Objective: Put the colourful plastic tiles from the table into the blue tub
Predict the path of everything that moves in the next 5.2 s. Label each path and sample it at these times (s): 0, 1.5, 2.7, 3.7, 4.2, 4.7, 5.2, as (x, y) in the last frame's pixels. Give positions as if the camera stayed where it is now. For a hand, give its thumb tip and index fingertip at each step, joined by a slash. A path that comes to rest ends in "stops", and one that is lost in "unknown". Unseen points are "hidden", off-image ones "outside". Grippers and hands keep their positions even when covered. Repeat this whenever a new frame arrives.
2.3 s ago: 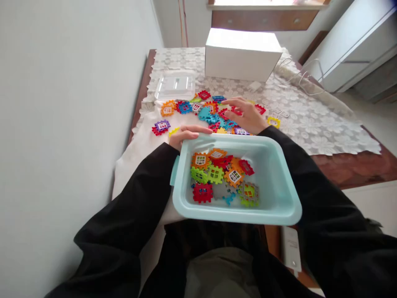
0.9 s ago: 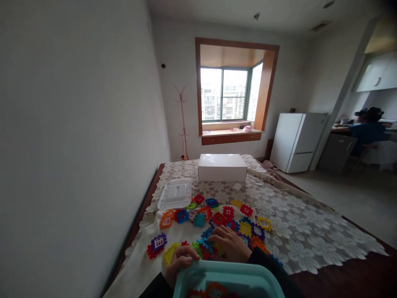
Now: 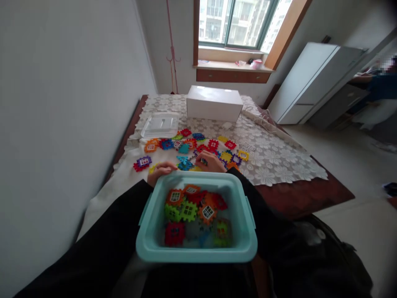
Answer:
light blue plastic tub: (197, 216) (202, 208) (203, 213) (203, 211) (205, 213) (205, 215) (205, 216)
bunch of blue, grey and purple tiles: hidden (208, 162) (222, 183) (207, 198) stops
bunch of green and red tiles: hidden (205, 162) (205, 162) (205, 162) (207, 166) (212, 163) (216, 166)
left hand: (174, 162)/(177, 169) (175, 169)/(177, 168) (176, 170)/(179, 170) stops
right hand: (191, 166)/(192, 163) (203, 167)/(202, 153) (227, 178)/(221, 169) (202, 163)/(203, 155) (202, 166)/(201, 161) (206, 159)/(205, 155) (222, 145)/(215, 154)

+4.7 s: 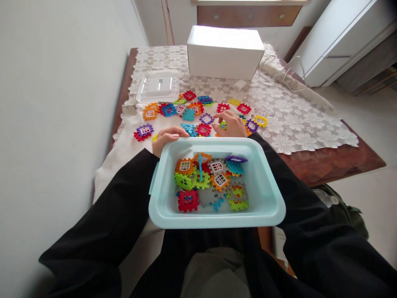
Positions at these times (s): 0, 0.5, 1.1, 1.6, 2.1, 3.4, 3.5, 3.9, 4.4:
bunch of green and red tiles: (223, 125) (232, 125) (248, 126) (250, 132) (231, 165) stops
bunch of blue and orange tiles: hidden hidden (224, 129) (224, 129) (224, 129) hidden hidden (241, 126) (224, 129)
right hand: (213, 124)/(212, 119) (236, 102)/(224, 117) (256, 100)/(235, 128) (257, 120)/(225, 123) (221, 116)/(215, 113) (214, 120)/(230, 133) (218, 116)/(231, 132) (249, 89)/(240, 119) (210, 130)/(218, 132)

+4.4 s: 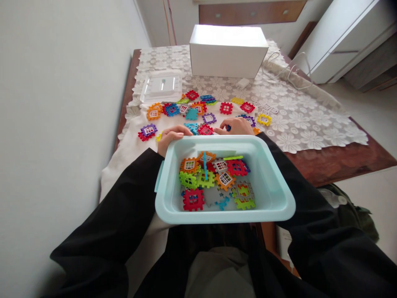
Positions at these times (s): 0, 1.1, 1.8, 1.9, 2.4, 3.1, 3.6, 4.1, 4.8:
bunch of green and red tiles: (236, 165) (236, 167) (238, 172) stops
bunch of blue and orange tiles: (228, 128) (268, 127) (232, 158) stops
right hand: (213, 129)/(221, 131) (281, 83)/(253, 105) (214, 120)/(214, 118) (212, 134)/(210, 122) (210, 135)/(212, 132) (210, 136)/(212, 135) (211, 135)/(214, 135) (210, 131)/(214, 135) (211, 130)/(215, 136)

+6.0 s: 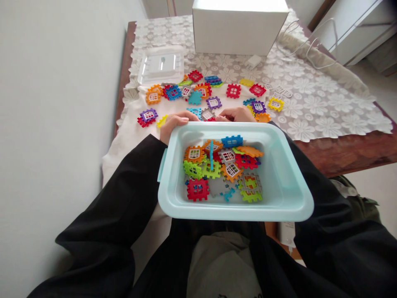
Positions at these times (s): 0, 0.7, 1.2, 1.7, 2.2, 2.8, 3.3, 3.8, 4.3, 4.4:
light blue plastic tub: (231, 171) (231, 170) (231, 176) (230, 182) stops
bunch of green and red tiles: (246, 161) (246, 161) (247, 165) (247, 170) stops
bunch of blue and orange tiles: (241, 147) (241, 146) (242, 150) (244, 155) stops
bunch of orange, yellow, red and teal tiles: hidden (258, 109) (274, 106) (264, 124) (247, 119) hidden hidden hidden (225, 123) (228, 120)
right hand: (214, 119)/(220, 125) (277, 67)/(260, 98) (299, 62)/(283, 90) (271, 92)/(247, 118) (240, 83)/(229, 111) (209, 134)/(203, 119) (208, 133)/(203, 130) (208, 132)/(210, 133) (212, 127)/(220, 127) (211, 121)/(223, 122)

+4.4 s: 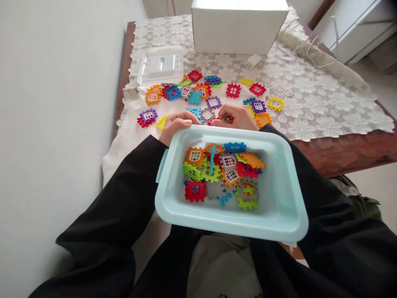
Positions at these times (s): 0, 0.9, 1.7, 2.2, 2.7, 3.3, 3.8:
bunch of orange, yellow, red and teal tiles: (228, 120) (280, 107) (284, 105) (263, 128) (263, 128) (261, 128) (263, 131)
right hand: (211, 121)/(223, 122) (301, 56)/(274, 90) (297, 83)/(282, 89) (277, 92)/(254, 117) (269, 91)/(254, 116) (263, 92)/(251, 119) (268, 90)/(253, 119)

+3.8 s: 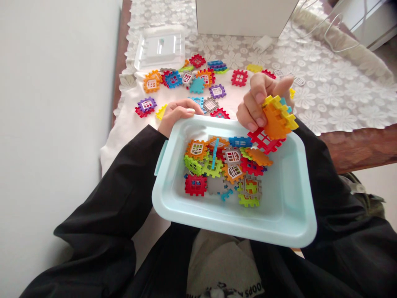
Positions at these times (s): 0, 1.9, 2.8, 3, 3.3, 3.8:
light blue plastic tub: (234, 177) (235, 177) (234, 178) (234, 181) (236, 174) (239, 168)
bunch of green and red tiles: (252, 167) hidden (256, 170) (257, 172) (258, 168) (259, 161)
bunch of orange, yellow, red and teal tiles: (275, 122) (242, 172) (235, 178) (235, 179) (236, 176) (237, 172)
bunch of teal, red and grey tiles: (216, 111) (216, 111) (221, 113) (221, 115) (225, 110) (260, 98)
right hand: (286, 70)/(263, 108) (340, 49)/(258, 105) (216, 121)/(209, 111) (215, 123)/(209, 110) (216, 117)/(214, 108) (283, 91)/(262, 90)

